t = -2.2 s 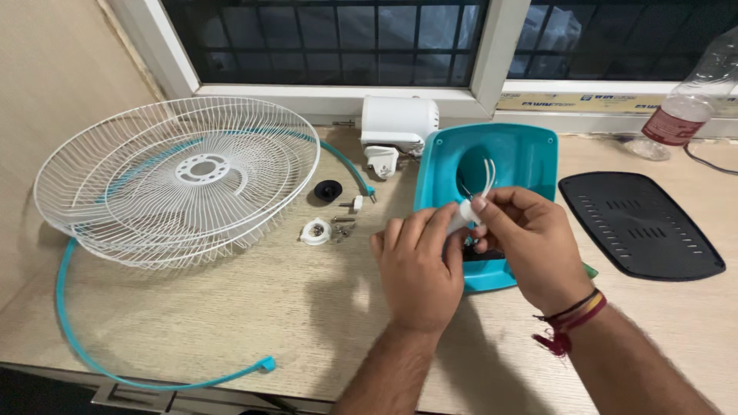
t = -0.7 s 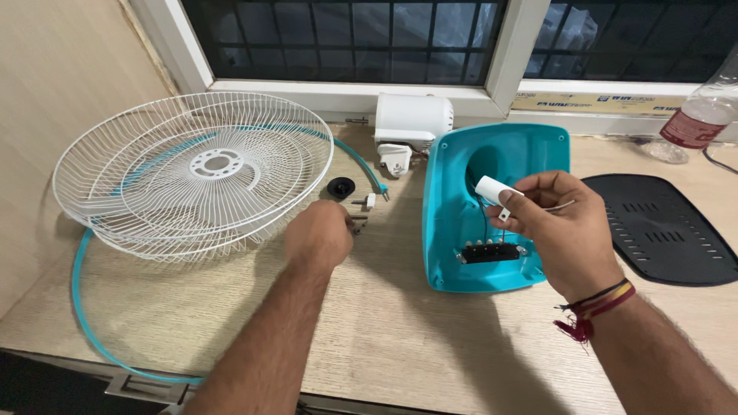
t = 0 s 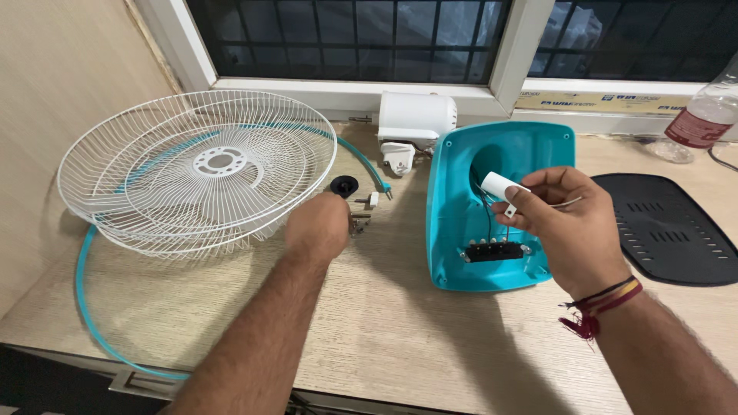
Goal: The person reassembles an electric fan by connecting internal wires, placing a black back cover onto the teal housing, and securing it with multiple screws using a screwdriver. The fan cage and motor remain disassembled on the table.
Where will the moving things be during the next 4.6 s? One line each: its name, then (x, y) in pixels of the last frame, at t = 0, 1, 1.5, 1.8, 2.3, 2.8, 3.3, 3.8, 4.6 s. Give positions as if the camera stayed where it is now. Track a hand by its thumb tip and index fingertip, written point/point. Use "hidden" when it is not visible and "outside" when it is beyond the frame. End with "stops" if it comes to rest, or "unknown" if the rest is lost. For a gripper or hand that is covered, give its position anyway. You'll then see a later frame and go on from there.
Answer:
white cylindrical capacitor with wires: (502, 187) (500, 188) (501, 187) (501, 190) (498, 195) (476, 209) (490, 238) (480, 211) (453, 202)
small metal screw: hidden hidden hidden hidden (405, 200) (441, 204) (477, 208) (514, 212) (513, 214)
left hand: (331, 224)/(333, 220) (342, 229)/(347, 222) (341, 228)/(339, 226) (346, 219)/(347, 219) (429, 193)/(425, 195) (481, 220)/(488, 224) (491, 214)/(490, 220) (487, 226)/(473, 185) (475, 212)/(452, 189)
right hand: (514, 190)/(519, 184) (513, 192)/(518, 186) (514, 190)/(517, 185) (513, 195)/(516, 187) (515, 201)/(499, 189) (496, 225)/(486, 225) (503, 225)/(496, 208) (516, 214)/(512, 205) (519, 221)/(531, 205)

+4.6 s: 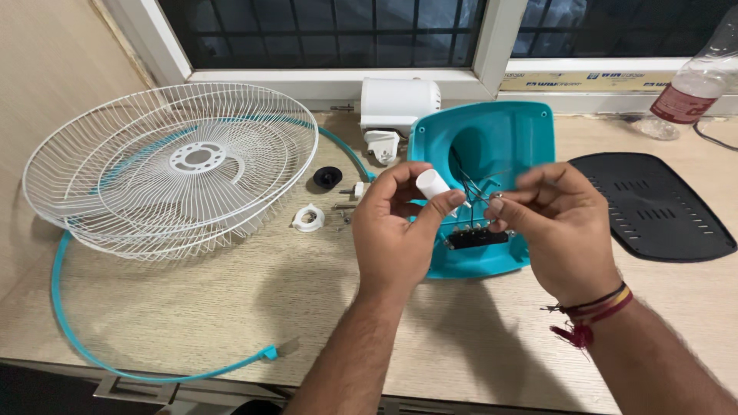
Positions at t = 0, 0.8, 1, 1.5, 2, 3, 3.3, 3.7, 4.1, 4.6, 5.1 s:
white cylindrical capacitor with wires: (435, 187) (455, 190) (466, 194) (454, 187) (453, 182) (462, 181) (472, 169) (460, 180) (467, 173) (468, 174) (482, 170)
small metal screw: (497, 197) (497, 181) (498, 189) (491, 185) (472, 192) (476, 188) hidden hidden hidden hidden hidden
left hand: (457, 196)/(433, 173) (471, 197)/(446, 188) (480, 202)/(458, 189) (461, 202)/(456, 171) (459, 193)/(459, 172) (468, 202)/(460, 166) (442, 192)/(394, 153) (467, 200)/(463, 193) (475, 199)/(474, 190) (475, 200)/(475, 198) (483, 204)/(474, 200)
right hand: (503, 203)/(515, 187) (504, 184)/(503, 178) (506, 188)/(505, 180) (505, 188)/(498, 181) (489, 195)/(476, 191) (492, 188)/(482, 186) (497, 182)/(493, 186) (486, 198)/(476, 200) (485, 196)/(474, 194) (490, 197)/(482, 202) (513, 194)/(516, 172)

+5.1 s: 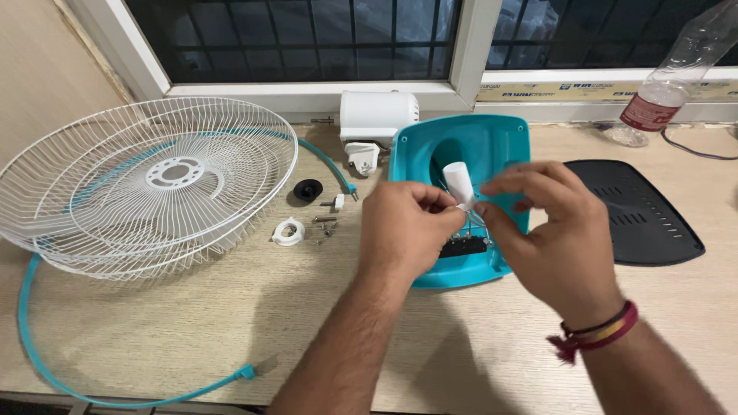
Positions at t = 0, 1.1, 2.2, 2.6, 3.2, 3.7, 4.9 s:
left hand: (460, 215)/(452, 210) (437, 193)/(433, 186) (440, 205)/(421, 199) (441, 200)/(420, 183) (448, 206)/(427, 191) (451, 200)/(430, 193) (451, 200)/(433, 194)
right hand: (487, 205)/(489, 184) (466, 193)/(460, 188) (460, 201)/(455, 196) (460, 200)/(457, 196) (448, 205)/(458, 201) (459, 198)/(457, 192) (587, 199)/(582, 198)

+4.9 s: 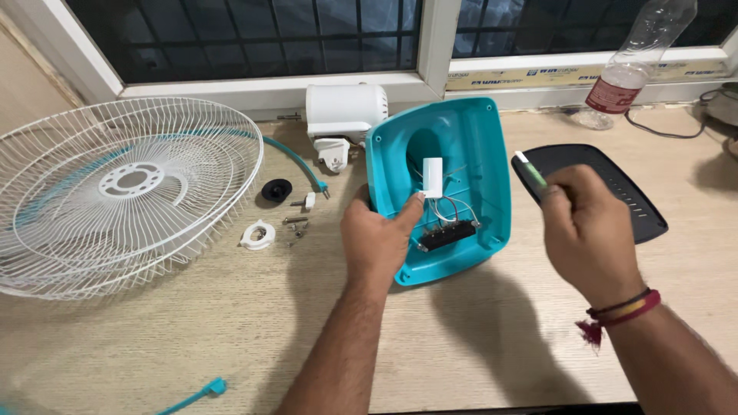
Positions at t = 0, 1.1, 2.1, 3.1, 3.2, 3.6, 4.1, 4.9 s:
green-handled screwdriver: (535, 175) (470, 216) (452, 199) (443, 196) (441, 194) (443, 196) (447, 196) (457, 201)
right hand: (554, 191)/(550, 189) (463, 225)/(459, 210) (478, 220)/(464, 206) (458, 205)/(471, 205) (456, 201)/(473, 198) (463, 205)/(473, 200) (459, 205)/(470, 198) (468, 201)/(486, 197)

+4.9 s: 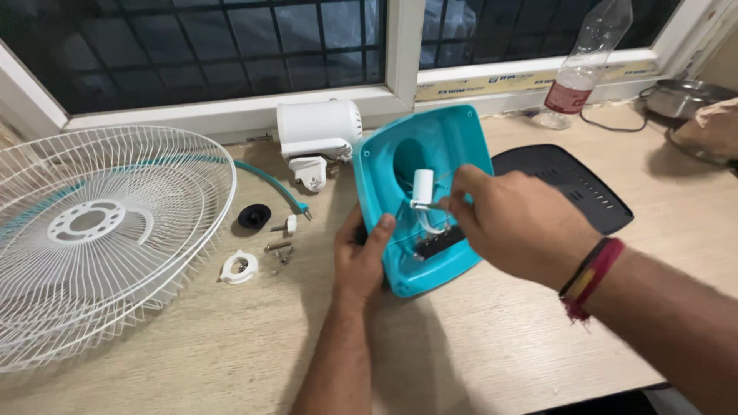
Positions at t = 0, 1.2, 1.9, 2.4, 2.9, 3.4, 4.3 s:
green-handled screwdriver: (439, 206) (440, 184) (430, 199) (426, 202) (416, 200) (430, 199) (431, 199)
right hand: (451, 206)/(467, 200) (432, 191)/(446, 186) (439, 199)/(465, 198) (444, 206)/(466, 207) (446, 218)/(436, 198) (449, 223)/(466, 208) (461, 212)/(465, 203)

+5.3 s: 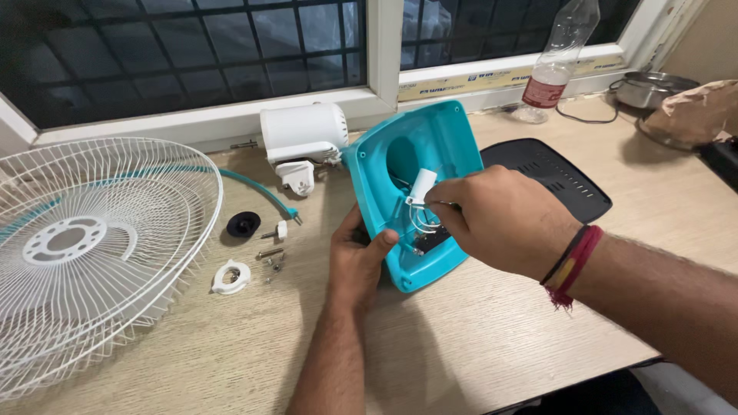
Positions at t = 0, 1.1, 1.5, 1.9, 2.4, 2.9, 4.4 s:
white cylindrical capacitor with wires: (422, 186) (422, 186) (422, 186) (422, 186) (422, 186) (422, 186) (429, 172)
green-handled screwdriver: (436, 205) (421, 202) (422, 202) (436, 203) (426, 200) (426, 201) (433, 175)
left hand: (395, 234)/(385, 195) (395, 228)/(390, 196) (400, 224)/(393, 198) (400, 228)/(386, 191) (399, 229)/(393, 196) (403, 230)/(395, 198) (391, 225)/(391, 220)
right hand: (444, 213)/(431, 207) (464, 215)/(465, 214) (451, 217)/(455, 222) (445, 210)/(452, 203) (454, 214)/(458, 214) (443, 209)/(454, 218) (425, 205)/(407, 159)

